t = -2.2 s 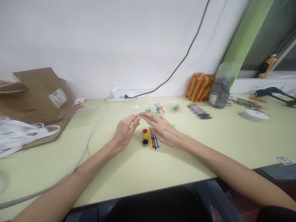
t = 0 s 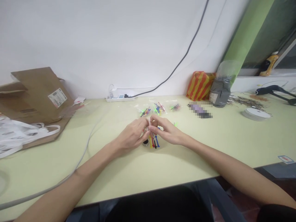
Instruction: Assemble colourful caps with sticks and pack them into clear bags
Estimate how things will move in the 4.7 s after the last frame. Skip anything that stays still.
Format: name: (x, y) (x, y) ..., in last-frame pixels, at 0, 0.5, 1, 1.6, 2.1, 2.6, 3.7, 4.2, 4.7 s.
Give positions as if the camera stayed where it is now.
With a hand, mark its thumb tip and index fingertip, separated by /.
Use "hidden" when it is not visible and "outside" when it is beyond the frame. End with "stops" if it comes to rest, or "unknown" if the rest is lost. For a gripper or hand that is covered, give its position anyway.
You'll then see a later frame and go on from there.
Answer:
white plastic stick: (150, 123) (155, 137) (152, 140) stops
white round cap: (148, 125) (145, 127) (146, 128) (147, 125) (147, 127) (153, 122) (160, 133) stops
left hand: (148, 130)/(149, 131) (146, 128)/(146, 129) (147, 128)/(146, 130) (149, 130)/(143, 128) (149, 132)/(144, 132) (150, 132)/(152, 130) (147, 128)/(147, 132) stops
right hand: (150, 128)/(153, 129) (152, 124)/(156, 130) (154, 124)/(156, 126) (150, 125)/(148, 126) (150, 128)/(147, 128) (153, 122)/(153, 123) (178, 121)/(171, 119) (208, 112)/(206, 112) unknown

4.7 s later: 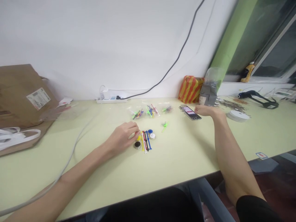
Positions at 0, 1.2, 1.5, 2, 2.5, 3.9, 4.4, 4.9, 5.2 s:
green plastic stick: (165, 126) (136, 123) (136, 128) (136, 132) (142, 129) (148, 126) (149, 141) stops
green round cap: (165, 125) (139, 126) (139, 128) (139, 132) (140, 132) (134, 130) (139, 130) stops
left hand: (139, 132)/(139, 136) (140, 130)/(141, 126) (139, 131)/(137, 128) (141, 133)/(140, 129) (142, 135)/(140, 135) (139, 132)/(137, 131) (141, 132)/(141, 129) (141, 132)/(140, 129) (141, 134)/(138, 132)

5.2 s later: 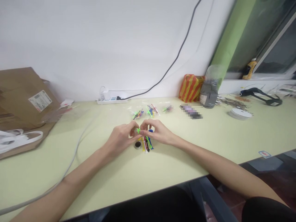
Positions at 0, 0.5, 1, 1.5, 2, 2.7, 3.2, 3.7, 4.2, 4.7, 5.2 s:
green round cap: (138, 131) (156, 133) (157, 142) stops
clear plastic bag: (136, 112) (136, 112) (136, 112) (136, 112) (136, 112) (136, 112) (136, 112) (136, 112) (136, 113) (143, 110) (138, 103)
bunch of green and yellow sticks with caps: (136, 115) (136, 115) (136, 115) (136, 115) (136, 115) (136, 115) (136, 115) (136, 115) (136, 116) (144, 113) (135, 113)
left hand: (141, 134)/(138, 132) (140, 131)/(141, 126) (137, 131)/(141, 126) (136, 131)/(141, 126) (136, 131)/(141, 127) (128, 129)/(136, 125) (129, 130)/(129, 121) (128, 130)/(130, 121) (128, 130)/(130, 121) (129, 130)/(131, 125) (128, 131)/(131, 125)
right hand: (140, 133)/(142, 134) (157, 135)/(160, 135) (160, 143)/(163, 141) (158, 134)/(160, 131) (162, 130)/(159, 129) (154, 124)/(148, 123) (151, 124)/(145, 117) (152, 125)/(145, 113) (152, 124)/(145, 112) (154, 118)/(145, 103) (148, 101)/(137, 91)

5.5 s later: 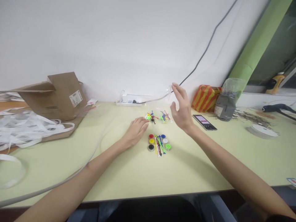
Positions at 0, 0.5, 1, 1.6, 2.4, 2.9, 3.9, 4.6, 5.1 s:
clear plastic bag: (160, 100) (141, 112) (147, 118) (150, 119) (150, 116) (150, 113) (131, 114) stops
left hand: (147, 125)/(151, 123) (143, 117)/(147, 110) (147, 121)/(146, 112) (149, 121)/(147, 116) (144, 118)/(144, 121) (147, 122)/(146, 119) (123, 120)/(123, 109) (135, 124)/(136, 119) (135, 125)/(136, 121)
right hand: (175, 104)/(170, 86) (165, 129)/(155, 125) (159, 127)/(159, 119) (164, 124)/(162, 116) (165, 124)/(162, 113) (166, 122)/(165, 111) (164, 127)/(159, 115) (165, 127)/(158, 117) (157, 118)/(153, 115)

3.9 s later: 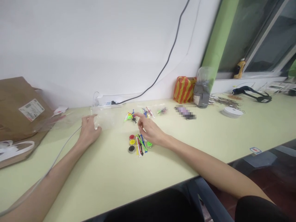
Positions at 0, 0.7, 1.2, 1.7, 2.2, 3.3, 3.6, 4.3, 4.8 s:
red plastic stick: hidden (130, 115) (131, 115) (130, 110) (126, 123) (132, 122) (135, 123) (148, 127) (155, 121)
red round cap: hidden hidden (133, 116) (132, 109) (125, 125) (128, 132) (129, 131) (151, 133) (150, 134)
left hand: (99, 127)/(97, 115) (114, 129)/(115, 122) (114, 130)/(116, 125) (113, 131)/(115, 122) (125, 128)/(126, 119) (131, 135)/(131, 132) (131, 134)/(130, 129) (124, 134)/(125, 138) (124, 134)/(125, 137)
right hand: (141, 127)/(133, 115) (145, 127)/(135, 117) (137, 118)/(133, 116) (136, 108)/(132, 105) (126, 124)/(128, 120) (131, 126)/(135, 127) (127, 129)/(131, 133) (151, 133)/(153, 132) (155, 124)/(156, 125)

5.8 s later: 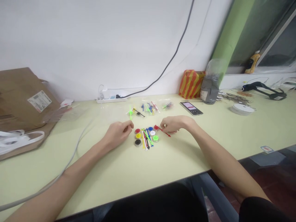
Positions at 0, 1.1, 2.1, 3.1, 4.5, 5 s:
red plastic stick: (163, 131) (162, 134) (162, 135) (163, 136) (161, 138) (161, 138)
black plastic stick: (139, 113) (139, 113) (139, 113) (139, 113) (140, 123) (153, 123)
black round cap: (138, 114) (138, 114) (138, 114) (138, 114) (136, 124) (133, 127)
left hand: (130, 127)/(132, 130) (130, 128)/(132, 131) (130, 128)/(133, 132) (131, 128)/(133, 131) (137, 129)/(138, 126) (135, 129)/(135, 131)
right hand: (168, 134)/(169, 135) (162, 128)/(166, 130) (158, 127)/(163, 126) (160, 134)/(165, 130) (135, 125)/(140, 126) (149, 120)/(153, 121)

